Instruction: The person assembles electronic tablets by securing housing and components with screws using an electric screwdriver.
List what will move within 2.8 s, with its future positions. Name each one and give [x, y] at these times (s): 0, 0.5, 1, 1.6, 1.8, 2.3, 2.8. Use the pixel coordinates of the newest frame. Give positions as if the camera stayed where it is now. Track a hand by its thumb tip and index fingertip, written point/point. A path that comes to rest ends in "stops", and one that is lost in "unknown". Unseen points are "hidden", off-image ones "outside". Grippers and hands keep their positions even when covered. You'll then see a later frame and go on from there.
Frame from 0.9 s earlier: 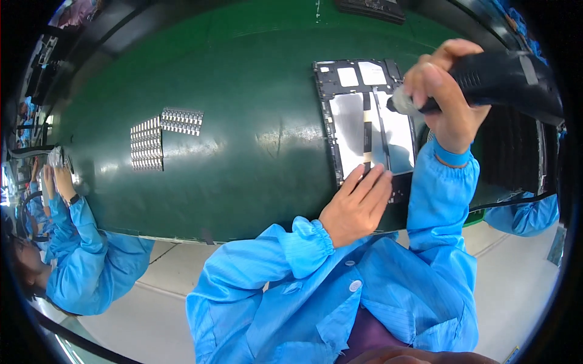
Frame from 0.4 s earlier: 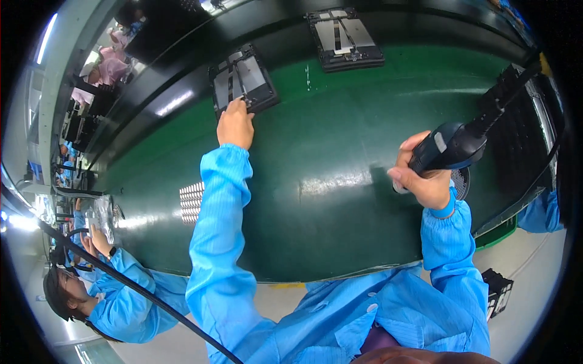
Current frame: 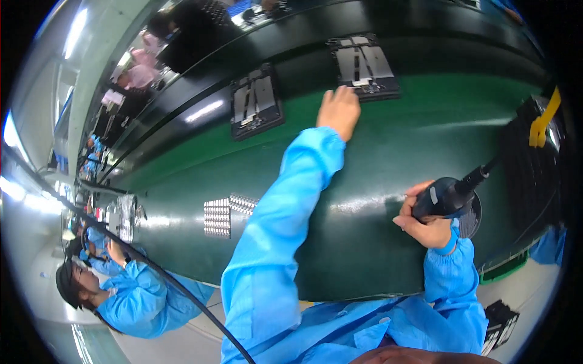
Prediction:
black tablet housing with silver panels: [363, 64] [358, 76] [377, 189] [394, 207] [408, 211] stops
black electric screwdriver: [441, 200] [444, 184] [496, 183] [517, 184] [511, 181] [506, 178] [507, 177]
left hand: [345, 111]/[350, 96] [356, 116]/[357, 92] [363, 249]/[372, 228] [373, 272]/[384, 250] [364, 216]/[357, 185] [362, 201]/[362, 187] [329, 204]/[329, 195]
right hand: [396, 220]/[406, 190] [404, 209]/[417, 166] [472, 187]/[483, 149] [491, 179]/[503, 164] [481, 178]/[493, 164] [473, 175]/[486, 164] [473, 176]/[484, 164]

